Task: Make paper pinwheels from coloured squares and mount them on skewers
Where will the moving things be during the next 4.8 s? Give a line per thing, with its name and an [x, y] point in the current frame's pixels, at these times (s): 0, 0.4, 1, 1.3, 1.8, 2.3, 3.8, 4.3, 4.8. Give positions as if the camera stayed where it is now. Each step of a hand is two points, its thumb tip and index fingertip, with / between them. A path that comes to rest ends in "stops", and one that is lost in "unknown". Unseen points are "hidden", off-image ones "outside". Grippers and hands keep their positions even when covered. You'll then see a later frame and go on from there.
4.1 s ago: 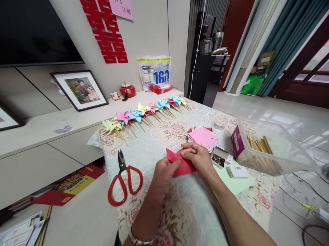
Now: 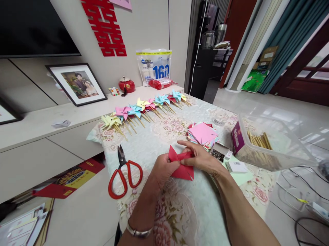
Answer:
red paper pinwheel: [181, 165] [179, 163] [171, 155] [171, 155] [171, 155] [172, 155] [171, 152] [172, 153] [174, 154]
left hand: [183, 162]/[183, 163] [181, 160]/[182, 160] [174, 154]/[175, 154] [175, 155]/[176, 156] [174, 154]/[175, 153] [176, 156]/[175, 158] stops
right hand: [181, 162]/[176, 143] [182, 153]/[180, 138] [181, 160]/[175, 160] [178, 160]/[177, 162] [180, 158]/[174, 160] [179, 161]/[180, 166] [183, 157]/[181, 159] [182, 157]/[181, 159] [182, 148]/[184, 151]

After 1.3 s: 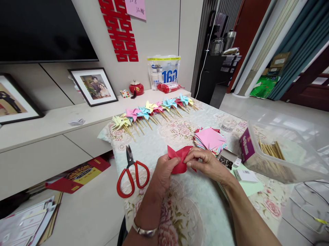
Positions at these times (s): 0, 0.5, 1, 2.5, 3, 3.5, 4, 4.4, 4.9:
red paper pinwheel: [179, 158] [179, 158] [179, 158] [178, 156] [179, 156] [182, 157] [187, 169] [188, 170] [189, 164]
left hand: [183, 159]/[184, 159] [182, 157]/[183, 156] [184, 160]/[183, 162] [182, 157]/[180, 158] [183, 158]/[180, 160] [183, 159]/[182, 160] [190, 170]/[189, 171] [191, 173]/[189, 172] [190, 161]/[188, 164]
right hand: [186, 164]/[184, 166] [188, 162]/[182, 164] [187, 165]/[188, 170] [190, 161]/[188, 163] [189, 161]/[189, 163] [189, 152]/[191, 155] [189, 166]/[183, 147] [192, 170]/[181, 150] [194, 165]/[185, 145]

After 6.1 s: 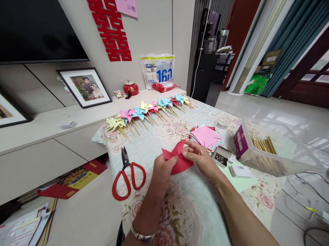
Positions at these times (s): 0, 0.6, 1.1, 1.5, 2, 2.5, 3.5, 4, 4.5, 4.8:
red paper pinwheel: [178, 157] [178, 157] [167, 153] [168, 154] [170, 156] [170, 155] [171, 156] [172, 157] stops
left hand: [179, 156]/[179, 154] [180, 157]/[180, 154] [169, 151]/[166, 154] [170, 152]/[168, 153] [172, 154]/[169, 157] [171, 154]/[167, 157] [173, 156]/[172, 156] [175, 157]/[175, 158] stops
right hand: [182, 153]/[180, 143] [179, 157]/[180, 151] [181, 156]/[176, 151] [181, 155]/[176, 154] [187, 160]/[175, 157] [187, 163]/[173, 159] [181, 160]/[177, 161] [179, 159]/[180, 163] stops

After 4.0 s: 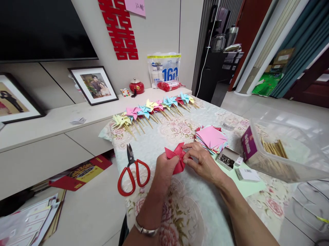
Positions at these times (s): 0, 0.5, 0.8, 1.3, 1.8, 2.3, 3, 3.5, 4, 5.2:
left hand: [180, 157]/[180, 157] [182, 158]/[181, 159] [182, 158]/[181, 159] [183, 158]/[182, 159] [180, 155]/[178, 156] [176, 153]/[171, 156] [179, 155]/[179, 155] [182, 156]/[181, 157] [182, 157]/[181, 158] [183, 160]/[182, 160]
right hand: [184, 158]/[185, 163] [187, 159]/[185, 162] [186, 158]/[185, 161] [187, 159]/[185, 161] [187, 157]/[182, 159] [195, 161]/[183, 156] [185, 159]/[183, 161] [183, 159]/[183, 162] [187, 158]/[186, 163] [190, 161]/[188, 163]

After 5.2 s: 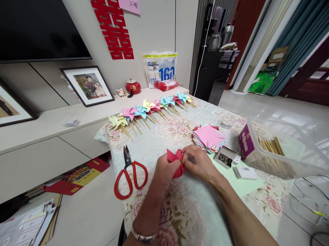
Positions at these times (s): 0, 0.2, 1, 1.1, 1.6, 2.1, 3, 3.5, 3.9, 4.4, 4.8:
red paper pinwheel: [177, 161] [177, 160] [179, 155] [180, 155] [179, 156] [174, 152] [177, 152] [177, 152] [174, 151] [167, 149] [164, 148]
left hand: [181, 161]/[180, 160] [182, 161]/[181, 158] [183, 156]/[181, 156] [184, 156]/[181, 155] [185, 154]/[181, 154] [178, 150]/[175, 151] [180, 152]/[177, 151] [179, 152]/[177, 151] [177, 151]/[174, 150] [170, 150]/[168, 152] [168, 149]/[165, 153]
right hand: [188, 161]/[186, 164] [188, 160]/[186, 164] [185, 150]/[185, 141] [184, 152]/[184, 141] [203, 145]/[200, 144] [227, 155]/[225, 159] [226, 153]/[221, 157] [228, 153]/[227, 158] [189, 151]/[189, 155] [174, 167]/[174, 169] [164, 168]/[168, 168]

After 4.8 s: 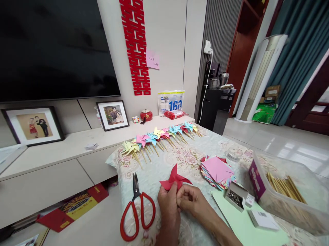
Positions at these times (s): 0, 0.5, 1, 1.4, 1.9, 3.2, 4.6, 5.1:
red paper pinwheel: [174, 180] [179, 172] [183, 177] [186, 179] [186, 179] [186, 179] [188, 181] [188, 182]
left hand: [178, 182]/[175, 185] [182, 174]/[178, 176] [186, 178]/[184, 176] [190, 181]/[189, 176] [189, 180]/[188, 179] [190, 182]/[189, 180] [190, 183]/[189, 182] [190, 184]/[189, 184]
right hand: [175, 204]/[179, 203] [191, 184]/[191, 185] [193, 180]/[192, 184] [191, 181]/[191, 185] [192, 179]/[192, 184] [192, 180]/[194, 186] [191, 181]/[195, 161] [190, 182]/[193, 163]

